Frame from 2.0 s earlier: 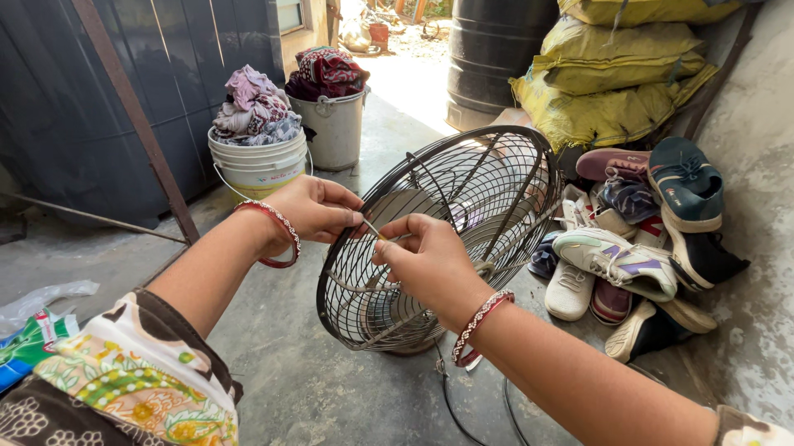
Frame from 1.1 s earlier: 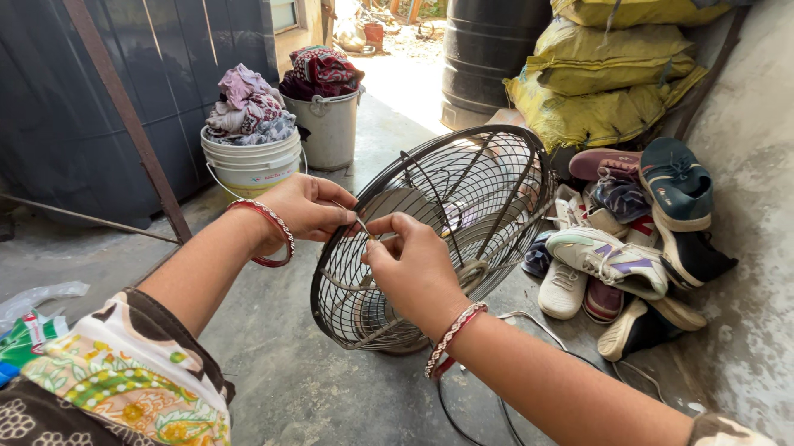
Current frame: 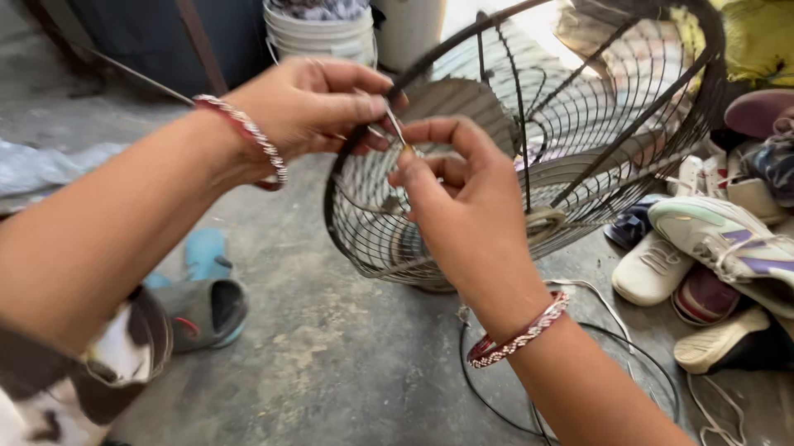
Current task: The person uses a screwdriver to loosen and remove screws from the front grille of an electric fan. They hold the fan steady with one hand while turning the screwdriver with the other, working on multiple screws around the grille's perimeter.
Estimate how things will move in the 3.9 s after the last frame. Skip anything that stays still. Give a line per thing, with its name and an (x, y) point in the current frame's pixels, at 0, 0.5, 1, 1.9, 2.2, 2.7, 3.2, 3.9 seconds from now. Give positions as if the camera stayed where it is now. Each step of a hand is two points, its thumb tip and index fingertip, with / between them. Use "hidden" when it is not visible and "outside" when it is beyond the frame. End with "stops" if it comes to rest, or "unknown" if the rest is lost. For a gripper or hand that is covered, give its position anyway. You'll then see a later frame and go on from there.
yellow-handled screwdriver: (408, 150) (432, 172) (457, 250) (451, 275) (448, 287) (450, 287) (456, 281) (450, 274)
black electric table fan with wire grille: (521, 142) (484, 141) (505, 184) (475, 201) (475, 214) (473, 212) (495, 191) (496, 209)
left hand: (371, 104)/(386, 89) (400, 120)/(403, 102) (409, 194)/(409, 170) (383, 217)/(400, 197) (378, 227)/(394, 205) (375, 228)/(391, 218) (373, 227)/(381, 208) (385, 225)/(389, 222)
right hand: (402, 156)/(405, 137) (429, 190)/(427, 164) (460, 274)/(449, 241) (444, 298)/(431, 269) (443, 309)/(434, 272) (447, 311)/(430, 276) (455, 304)/(425, 257) (436, 292)/(414, 248)

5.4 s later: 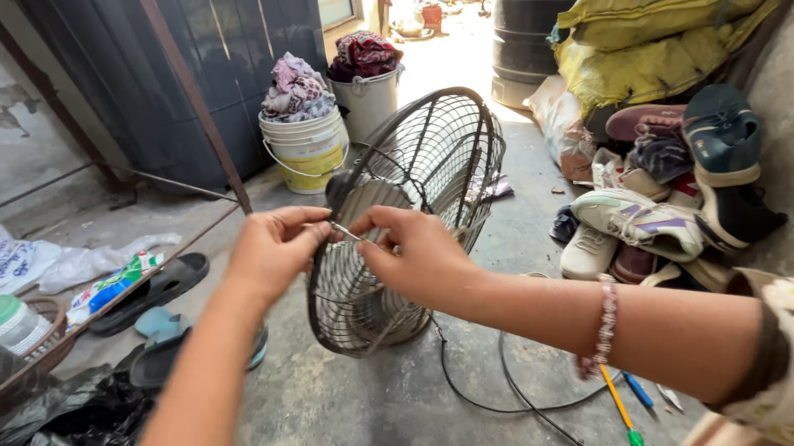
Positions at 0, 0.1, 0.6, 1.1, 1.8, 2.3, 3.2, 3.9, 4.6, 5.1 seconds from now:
yellow-handled screwdriver: (355, 238) (360, 238) (366, 230) (363, 235) (357, 236) (366, 230) (372, 217) (356, 217) (365, 223) (359, 217)
left hand: (330, 224)/(338, 211) (329, 229)/(332, 215) (338, 226)/(343, 216) (335, 221)/(339, 213) (330, 219)/(342, 216) (331, 215)/(343, 216) (335, 227)/(344, 214) (336, 229)/(345, 224) (334, 226)/(348, 224) (333, 226)/(342, 220)
right hand: (365, 248)/(358, 236) (369, 246)/(363, 235) (374, 245)/(369, 234) (364, 246)/(362, 239) (359, 248)/(359, 248) (368, 241)/(367, 241) (360, 228)/(364, 213) (341, 236)/(365, 226) (348, 236)/(358, 227) (340, 231)/(355, 223)

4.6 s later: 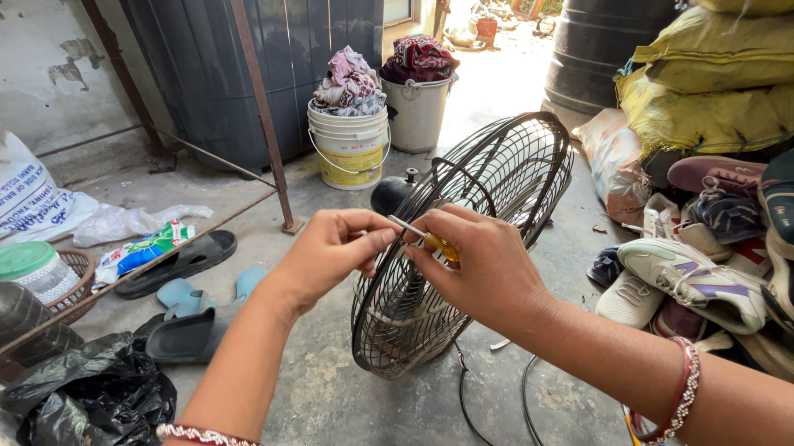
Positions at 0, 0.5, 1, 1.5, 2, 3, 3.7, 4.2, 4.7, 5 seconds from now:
yellow-handled screwdriver: (431, 239) (425, 232) (426, 236) (430, 233) (455, 211) (443, 263) (440, 262) (434, 267) stops
right hand: (411, 250)/(422, 242) (404, 245)/(419, 238) (405, 248)/(421, 239) (408, 240)/(410, 224) (463, 220)/(450, 221) (445, 275)/(426, 243) (443, 274)/(423, 242) (436, 283)/(420, 246) (425, 282)/(418, 256) (439, 286)/(423, 251)

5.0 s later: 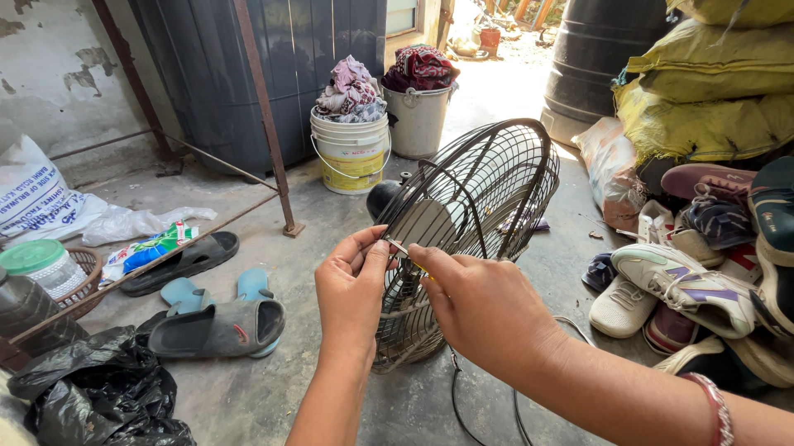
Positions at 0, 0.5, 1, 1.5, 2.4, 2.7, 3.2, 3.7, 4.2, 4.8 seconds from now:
yellow-handled screwdriver: (422, 268) (420, 262) (425, 262) (425, 261) (404, 247) (413, 253) (408, 248) (413, 256) (422, 265) (418, 250)
right hand: (429, 284)/(415, 250) (428, 265)/(423, 263) (427, 275)/(427, 256) (424, 269)/(424, 254) (436, 287)/(420, 253) (421, 264)/(425, 259) (435, 280)/(433, 263) (427, 268)/(421, 257) (418, 278)/(419, 253) (418, 260)/(413, 262)

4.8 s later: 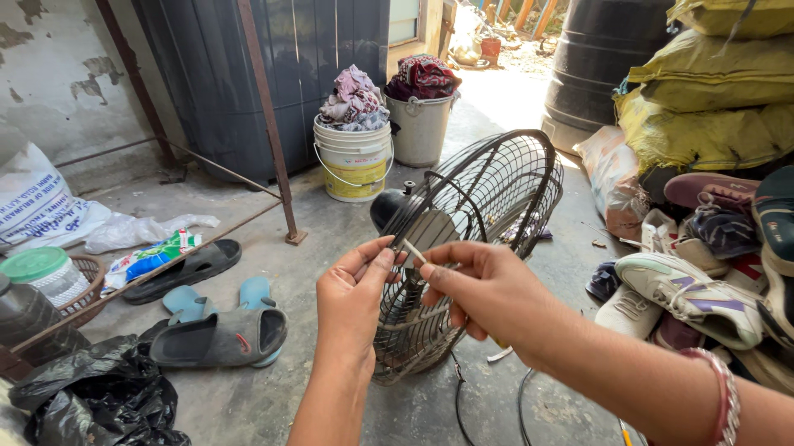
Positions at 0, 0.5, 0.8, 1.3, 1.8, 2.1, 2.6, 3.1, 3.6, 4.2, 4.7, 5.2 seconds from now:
yellow-handled screwdriver: (424, 260) (418, 266) (424, 232) (406, 239) (406, 238) (406, 236) (413, 235) (443, 200) (435, 212) stops
left hand: (391, 253)/(397, 240) (381, 247)/(397, 243) (380, 239)/(391, 248) (394, 242)/(399, 248) (392, 244)/(394, 246) (395, 244)/(400, 242) (390, 245)/(398, 244) (390, 250)/(400, 243) (386, 245)/(395, 240) (389, 238)/(394, 246) (385, 248)/(399, 243) (383, 248)/(390, 238)
right hand: (424, 270)/(419, 272) (424, 275)/(417, 280) (410, 260)/(419, 245) (398, 260)/(419, 252) (396, 257)/(418, 253) (399, 256)/(420, 251) (394, 260)/(414, 248) (421, 218)/(418, 209) (411, 237)/(407, 230) stops

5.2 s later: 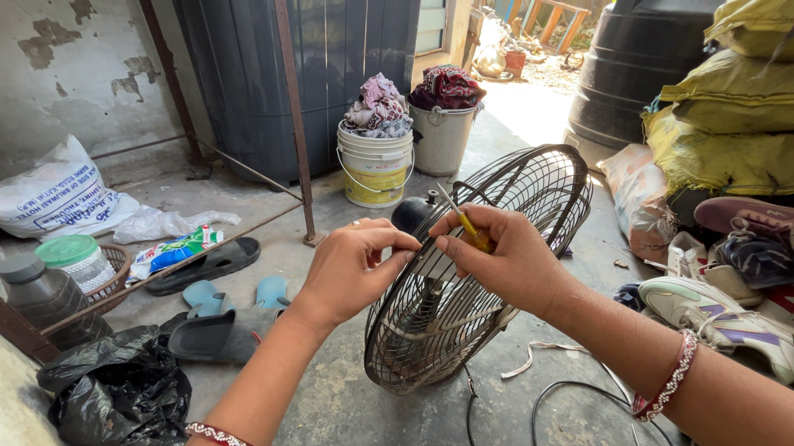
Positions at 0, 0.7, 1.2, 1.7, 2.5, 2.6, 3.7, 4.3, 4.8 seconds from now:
yellow-handled screwdriver: (464, 221) (467, 274) (466, 280) (466, 280) (462, 282) (451, 272) (460, 278) (462, 275) (448, 266)
left hand: (410, 254)/(417, 245) (416, 259)/(422, 242) (417, 265)/(422, 245) (424, 262)/(422, 248) (416, 261)/(420, 249) (415, 260)/(420, 247) (419, 259)/(422, 247) (410, 247)/(421, 245) (415, 250)/(423, 246)
right hand: (437, 244)/(434, 240) (462, 286)/(457, 259) (465, 293)/(454, 268) (463, 293)/(469, 265) (459, 295)/(467, 285) (467, 301)/(470, 290) (462, 293)/(467, 278) (463, 286)/(463, 264) (479, 287)/(474, 280)

